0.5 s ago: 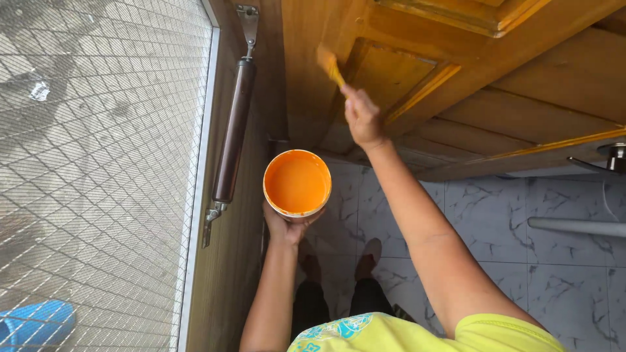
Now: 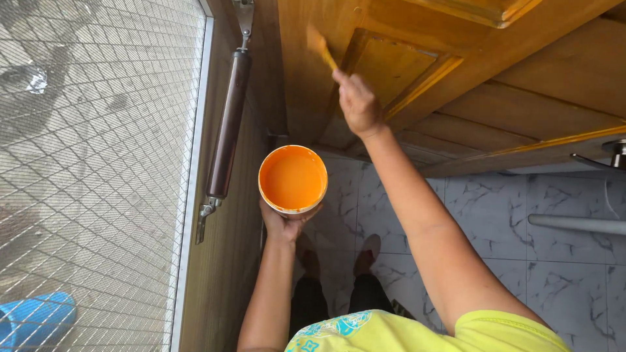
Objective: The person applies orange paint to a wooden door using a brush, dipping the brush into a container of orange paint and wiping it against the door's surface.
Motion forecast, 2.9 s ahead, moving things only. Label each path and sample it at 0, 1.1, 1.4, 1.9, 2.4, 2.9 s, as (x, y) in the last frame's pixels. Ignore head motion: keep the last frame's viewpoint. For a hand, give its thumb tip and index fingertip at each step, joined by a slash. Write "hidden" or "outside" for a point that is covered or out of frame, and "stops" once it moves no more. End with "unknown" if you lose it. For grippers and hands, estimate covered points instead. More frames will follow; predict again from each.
yellow-handled paintbrush: (326, 54) (326, 74) (326, 57) (348, 18) (309, 103) (321, 109)
right hand: (341, 88)/(335, 73) (336, 116)/(332, 92) (335, 100)/(330, 74) (347, 63)/(341, 29) (321, 124)/(311, 107) (328, 134)/(322, 116)

